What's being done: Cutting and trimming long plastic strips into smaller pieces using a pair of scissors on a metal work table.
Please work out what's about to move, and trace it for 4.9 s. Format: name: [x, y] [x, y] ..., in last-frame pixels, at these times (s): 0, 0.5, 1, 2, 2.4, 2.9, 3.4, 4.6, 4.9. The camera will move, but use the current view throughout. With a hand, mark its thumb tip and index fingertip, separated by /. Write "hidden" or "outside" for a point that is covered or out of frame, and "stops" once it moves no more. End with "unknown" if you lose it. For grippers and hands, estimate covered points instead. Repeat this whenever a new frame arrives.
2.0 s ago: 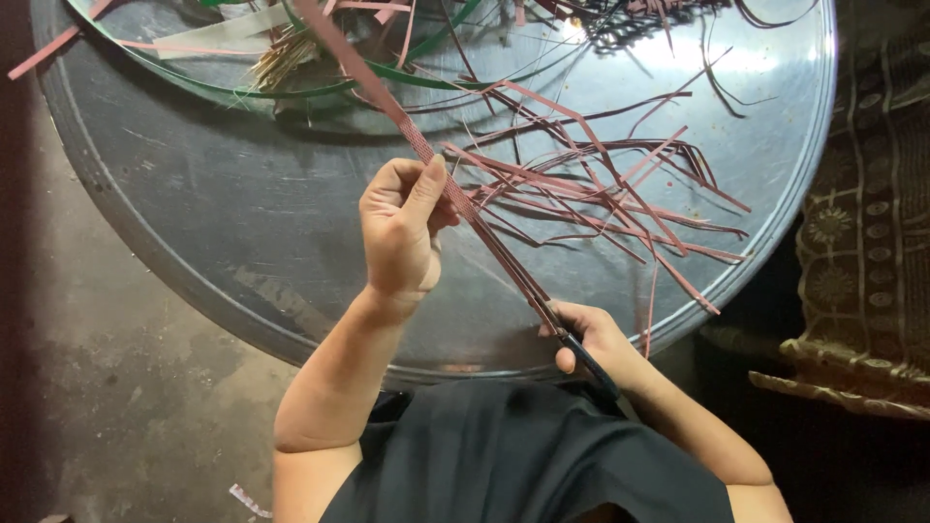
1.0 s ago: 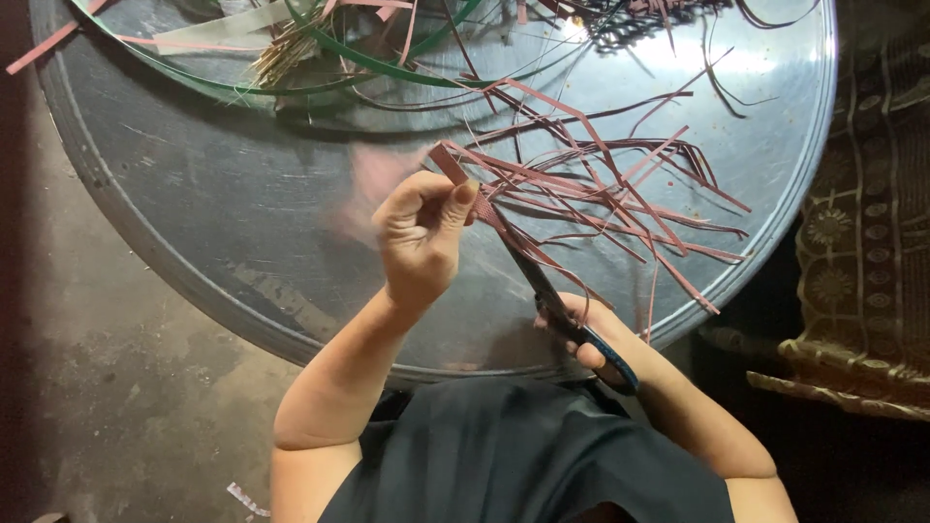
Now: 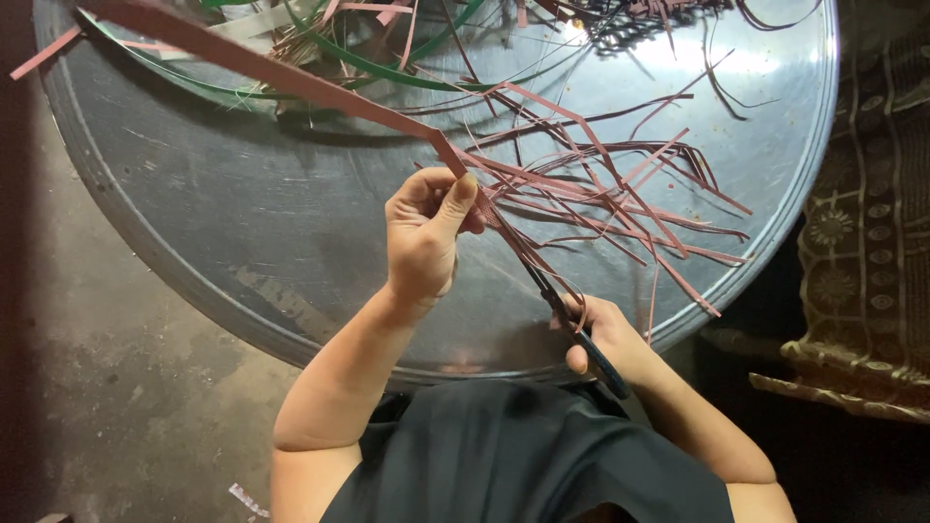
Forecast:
long pink plastic strip: [443, 145] [448, 146] [449, 147] [451, 155] [455, 155] [429, 162] [441, 165] [454, 173] [452, 185]
left hand: [469, 177]/[471, 183] [480, 182]/[481, 187] [478, 183]/[483, 190] [478, 190]/[473, 206] [485, 181]/[484, 190] [435, 170]/[430, 173] [456, 173]/[451, 180] [467, 179]/[461, 186] [451, 180]/[444, 189]
right hand: [578, 362]/[559, 325] [589, 370]/[559, 326] [583, 367]/[560, 329] [579, 359]/[558, 323] [568, 355]/[558, 324] [557, 366]/[544, 319] [575, 376]/[542, 332] [566, 365]/[558, 336] [567, 368]/[564, 341]

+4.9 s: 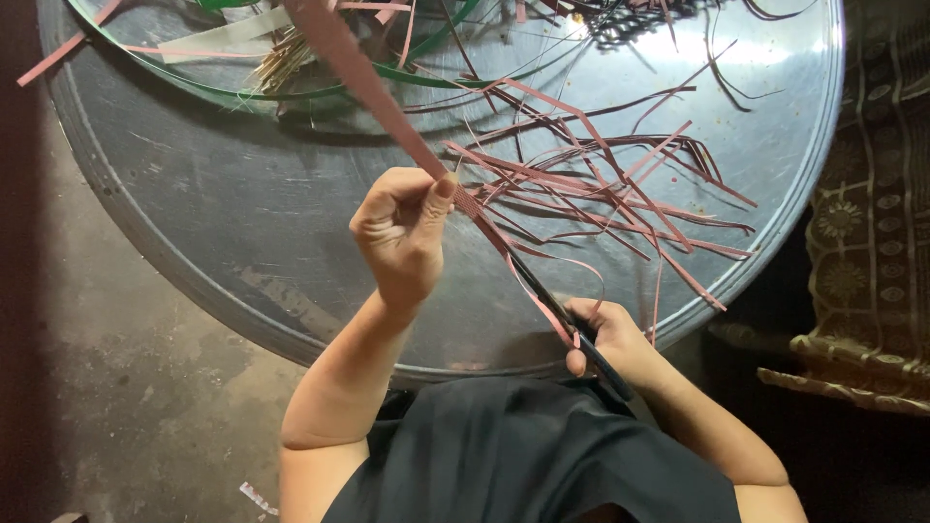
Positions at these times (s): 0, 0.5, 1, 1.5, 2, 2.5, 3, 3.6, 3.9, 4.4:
black-handled scissors: [564, 320] [559, 321] [553, 320] [552, 322] [551, 321] [553, 321] [557, 316] [559, 306] stops
long pink plastic strip: [449, 183] [455, 186] [453, 188] [456, 191] [456, 198] [462, 205] [468, 200] [478, 199] stops
left hand: [448, 178]/[441, 187] [463, 187]/[456, 200] [454, 183]/[452, 200] [458, 179]/[454, 199] [458, 186]/[452, 212] [448, 183]/[450, 216] [447, 168]/[450, 178] [462, 165]/[461, 174] [472, 168]/[472, 181] [469, 166]/[466, 173]
right hand: [568, 365]/[566, 338] [581, 376]/[541, 331] [558, 363]/[538, 323] [554, 363]/[536, 328] [552, 354]/[530, 329] [539, 349]/[539, 324] [541, 356]/[545, 323] [553, 357]/[556, 322] [562, 363]/[551, 320] [563, 347]/[542, 318]

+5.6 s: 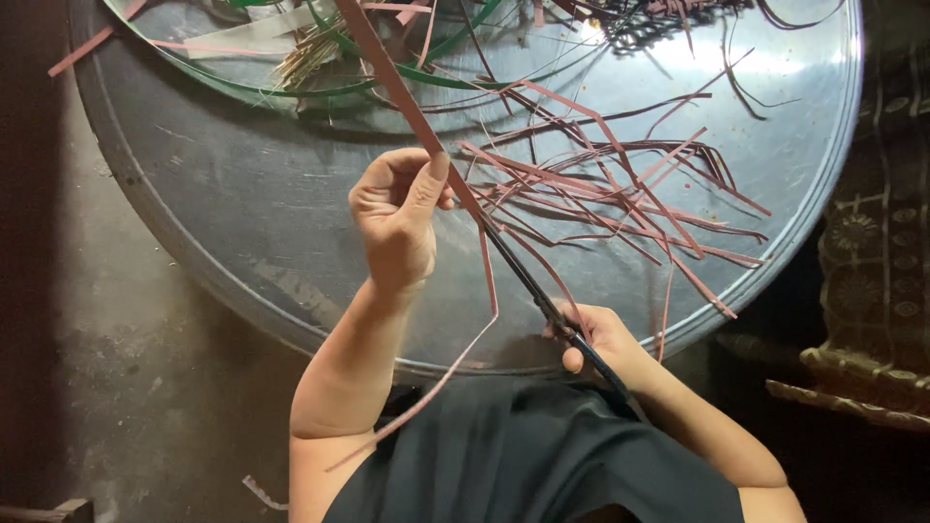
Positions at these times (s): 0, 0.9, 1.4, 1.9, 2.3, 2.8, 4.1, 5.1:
long pink plastic strip: [475, 211] [495, 214] [514, 227] [520, 240] [523, 241] [523, 245] [526, 259] [535, 273]
left hand: [444, 160]/[440, 161] [438, 152]/[440, 163] [476, 176]/[466, 186] [492, 185]/[482, 197] [496, 189]/[488, 198] [496, 189]/[488, 198] [473, 175]/[469, 183] [479, 182]/[475, 193]
right hand: [569, 358]/[552, 334] [599, 378]/[556, 340] [607, 373]/[556, 326] [602, 375]/[558, 333] [605, 368]/[564, 332] [590, 363]/[567, 337] [590, 372]/[561, 331] [569, 358]/[559, 333]

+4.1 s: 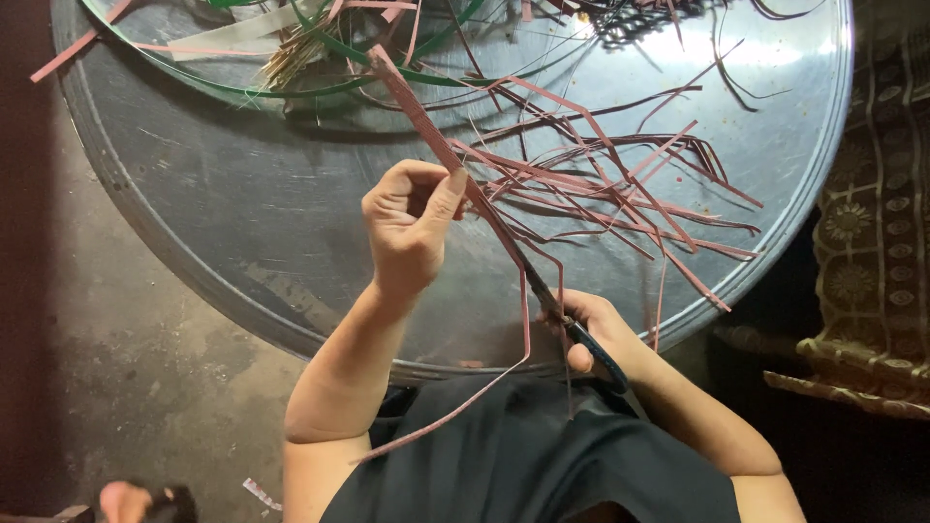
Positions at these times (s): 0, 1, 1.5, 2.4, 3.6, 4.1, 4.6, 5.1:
long pink plastic strip: [516, 257] [526, 271] [522, 268] [522, 287] [522, 297] [525, 305] [531, 312] [535, 315]
left hand: [461, 174]/[457, 182] [467, 180]/[464, 192] [464, 173]/[466, 184] [445, 170]/[444, 191] [419, 167]/[420, 173] [439, 174]/[432, 184] [452, 180]/[443, 193] [448, 180]/[445, 193]
right hand: [582, 369]/[554, 328] [561, 355]/[552, 330] [572, 358]/[558, 330] [570, 360]/[534, 319] [556, 364]/[537, 330] [574, 369]/[534, 331] [575, 362]/[532, 324] [562, 360]/[535, 329]

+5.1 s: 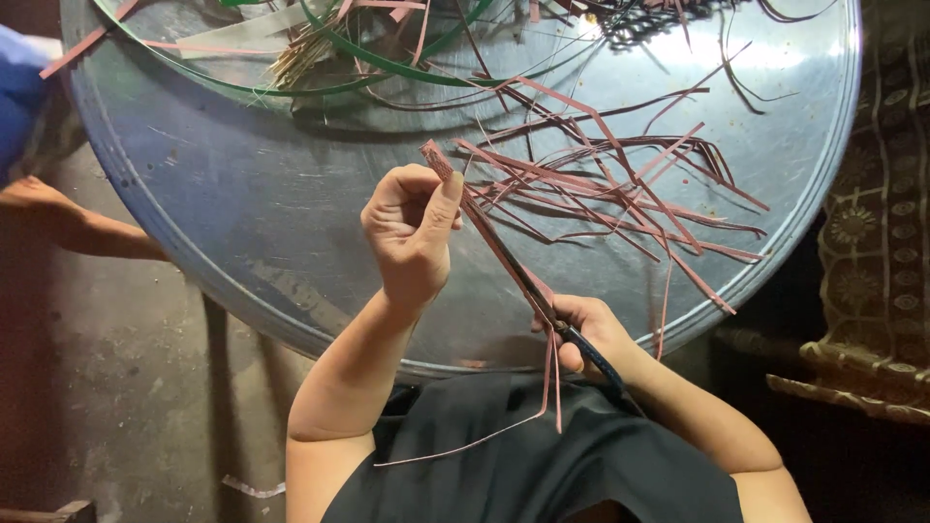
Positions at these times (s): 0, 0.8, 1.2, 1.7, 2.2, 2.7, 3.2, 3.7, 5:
left hand: [456, 180]/[452, 192] [441, 181]/[445, 150] [447, 192]/[450, 163] [459, 204]/[456, 182] [458, 203]/[459, 186] [476, 214]/[481, 198] [483, 212]/[486, 199] [502, 219]/[503, 209] [453, 188]/[456, 185]
right hand: [567, 360]/[540, 329] [581, 361]/[547, 343] [568, 361]/[544, 345] [574, 356]/[535, 337] [570, 360]/[538, 338] [576, 362]/[545, 335] [571, 364]/[551, 337] [583, 357]/[550, 336] [573, 354]/[565, 340]

